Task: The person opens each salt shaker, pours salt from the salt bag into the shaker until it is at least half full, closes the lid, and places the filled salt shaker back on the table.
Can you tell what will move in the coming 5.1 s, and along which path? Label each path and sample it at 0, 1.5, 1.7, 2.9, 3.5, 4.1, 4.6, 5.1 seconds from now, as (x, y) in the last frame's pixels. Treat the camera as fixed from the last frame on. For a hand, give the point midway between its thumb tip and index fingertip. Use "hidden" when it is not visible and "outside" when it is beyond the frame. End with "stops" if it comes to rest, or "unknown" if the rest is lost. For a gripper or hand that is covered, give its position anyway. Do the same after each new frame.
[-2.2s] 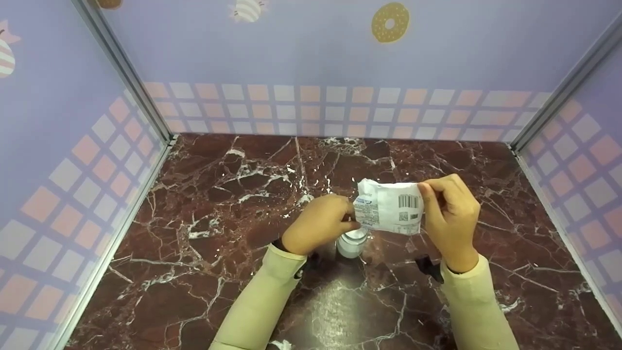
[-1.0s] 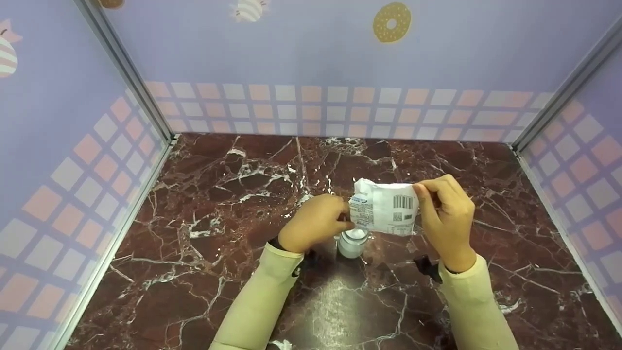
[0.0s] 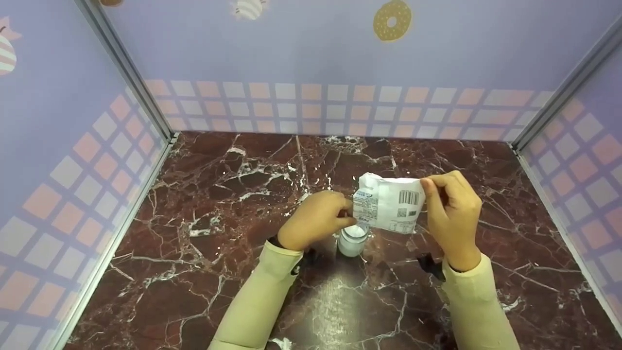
white salt bag: (388, 204) (419, 217) (421, 224) (400, 244) (411, 196) (413, 195) (417, 192) (420, 193)
left hand: (348, 217) (380, 215) (386, 216) (393, 216) (354, 225) stops
right hand: (422, 179) (465, 209) (463, 220) (405, 215) (414, 176) (422, 184) (424, 176) (427, 173)

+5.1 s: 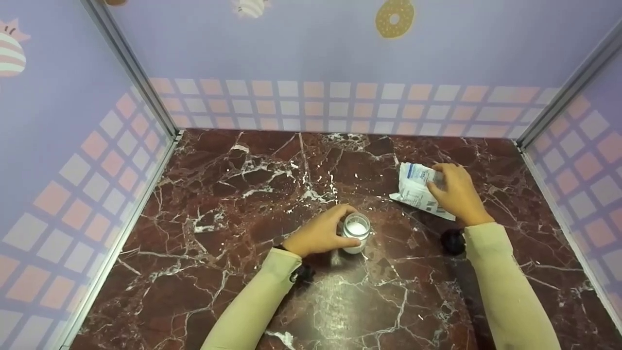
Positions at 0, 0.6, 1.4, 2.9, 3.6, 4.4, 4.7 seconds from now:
black shaker lid: (453, 241) (452, 239) (369, 219) (355, 222) stops
right hand: (429, 171) (446, 234) (368, 213) (352, 218) stops

